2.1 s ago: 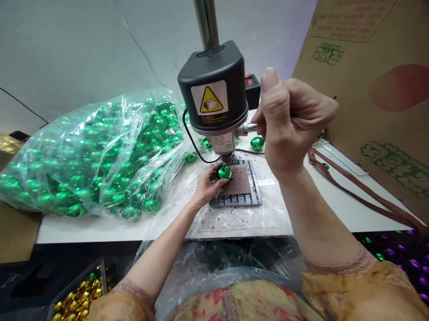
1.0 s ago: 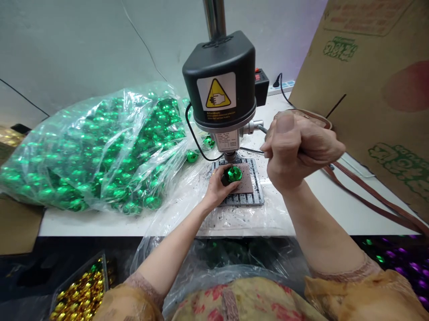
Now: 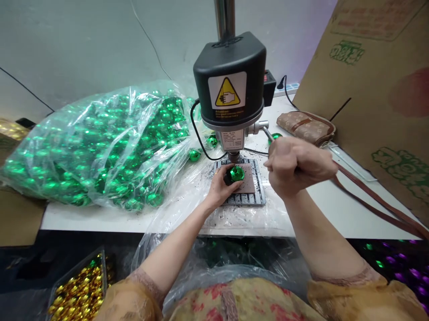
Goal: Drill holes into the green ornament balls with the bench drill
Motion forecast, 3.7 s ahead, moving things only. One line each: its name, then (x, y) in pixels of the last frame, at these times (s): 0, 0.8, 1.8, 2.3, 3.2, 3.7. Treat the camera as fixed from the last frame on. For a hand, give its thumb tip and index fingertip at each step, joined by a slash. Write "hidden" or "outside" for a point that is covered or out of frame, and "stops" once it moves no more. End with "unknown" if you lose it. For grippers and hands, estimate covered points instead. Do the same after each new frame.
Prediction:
green ornament ball: (194, 155) (194, 155) (223, 175) (234, 173) stops
drill feed lever with red knob: (269, 136) (270, 127) (276, 125) (277, 124) (275, 130) (272, 133)
left hand: (242, 181)/(235, 165) (204, 177)/(205, 171) (226, 178)/(224, 167) (238, 181)/(231, 165) (242, 181)/(235, 164) (243, 181)/(235, 165)
right hand: (274, 145)/(280, 170) (293, 75)/(273, 126) (292, 82)/(277, 133) (287, 83)/(279, 137) (288, 115)/(278, 156) (282, 138)/(278, 165)

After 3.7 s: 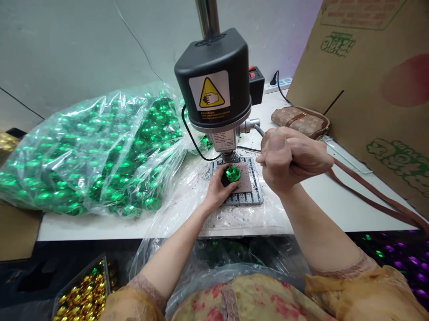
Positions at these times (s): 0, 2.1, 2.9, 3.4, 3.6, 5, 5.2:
green ornament ball: hidden hidden (222, 168) (227, 170) (228, 171) hidden (232, 174)
drill feed lever with red knob: (262, 133) (256, 120) (261, 121) (263, 122) (263, 123) (261, 132) (261, 134)
left hand: (240, 180)/(231, 165) (203, 152)/(197, 145) (221, 171)/(216, 160) (228, 174)/(223, 161) (230, 176)/(224, 162) unknown
right hand: (271, 137)/(271, 165) (274, 58)/(258, 119) (274, 49)/(262, 118) (274, 50)/(264, 120) (274, 51)/(264, 120) (274, 132)/(273, 163) (269, 137)/(272, 166)

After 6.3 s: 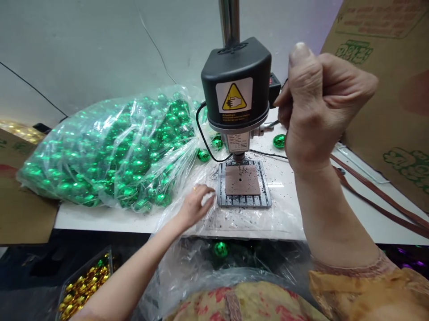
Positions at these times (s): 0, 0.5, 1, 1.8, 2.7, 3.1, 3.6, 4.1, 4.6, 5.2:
green ornament ball: (203, 155) (205, 155) (230, 170) (243, 174) (242, 174) (242, 174) (241, 175) (228, 253) hidden hidden
drill feed lever with red knob: (279, 122) (280, 120) (284, 122) (282, 123) (279, 133) (277, 134) (278, 128) (280, 126) (277, 124) (282, 126)
left hand: (213, 197)/(216, 193) (209, 161)/(210, 152) (229, 174)/(226, 163) (246, 182)/(240, 165) (247, 182)/(240, 166) (246, 182)/(240, 166) (246, 182)/(239, 166) (230, 233)/(228, 219) (200, 153)/(204, 150) (216, 180)/(215, 165)
right hand: (295, 47)/(276, 105) (294, 43)/(276, 106) (304, 51)/(279, 109) (296, 66)/(285, 122) (296, 129)/(289, 162) (286, 136)/(284, 166) (297, 95)/(284, 142) (301, 67)/(280, 123) (297, 68)/(278, 125) (301, 72)/(283, 129)

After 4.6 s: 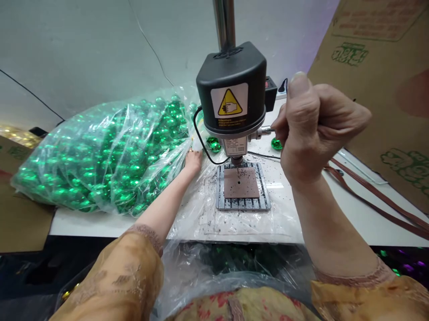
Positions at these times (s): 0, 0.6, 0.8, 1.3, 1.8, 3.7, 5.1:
green ornament ball: hidden (212, 176) (225, 178) (234, 178) (239, 177) (240, 178) hidden
left hand: (199, 155)/(202, 153) (215, 183)/(213, 168) (228, 184)/(224, 168) (238, 185)/(234, 168) (246, 184)/(241, 168) (246, 185)/(239, 168) unknown
right hand: (293, 74)/(275, 130) (297, 78)/(280, 134) (298, 84)/(278, 136) (293, 90)/(280, 141) (294, 91)/(279, 141) unknown

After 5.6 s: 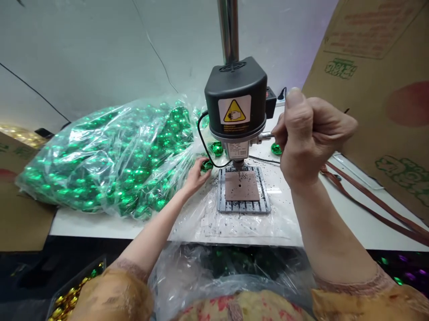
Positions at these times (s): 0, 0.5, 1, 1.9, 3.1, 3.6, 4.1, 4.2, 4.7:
green ornament ball: (207, 165) (225, 181) (237, 175) (240, 178) (241, 181) (241, 181) (242, 181) (241, 181) (232, 218)
drill feed lever with red knob: (273, 135) (275, 138) (278, 138) (278, 139) (274, 143) (272, 145) (273, 144) (274, 143) (274, 138)
left hand: (211, 170)/(211, 160) (224, 182)/(220, 172) (238, 178)/(232, 168) (241, 182)/(235, 171) (246, 189)/(239, 174) (246, 188)/(239, 173) (246, 188)/(239, 173) (246, 188)/(239, 174) (239, 230)/(234, 213)
right hand: (292, 92)/(273, 135) (294, 92)/(274, 136) (295, 95)/(275, 138) (293, 98)/(276, 139) (291, 133)/(281, 164) (286, 146)/(287, 172) unknown

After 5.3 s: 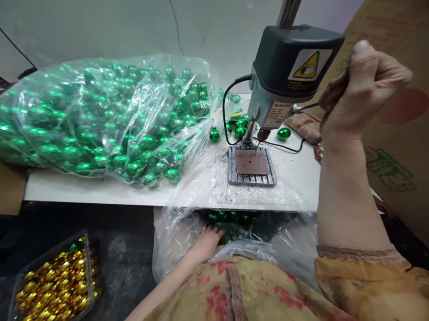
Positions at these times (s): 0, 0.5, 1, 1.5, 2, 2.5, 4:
large clear bag of green balls: (114, 123) (114, 123) (114, 123) (114, 123) (103, 124) (109, 118) (114, 121)
drill feed lever with red knob: (316, 105) (315, 104) (311, 105) (310, 100) (312, 88) (322, 87) (260, 105)
left hand: (223, 243)/(226, 229) (219, 252)/(220, 253) (220, 245)/(223, 244) (133, 176)/(100, 172) (162, 138)/(148, 131) (206, 147)/(205, 136) (197, 149)/(195, 139)
right hand: (356, 43)/(337, 85) (362, 39)/(342, 82) (356, 51)/(338, 85) (350, 51)/(333, 90) (350, 55)/(332, 88) (354, 51)/(330, 84) (277, 119)/(280, 116)

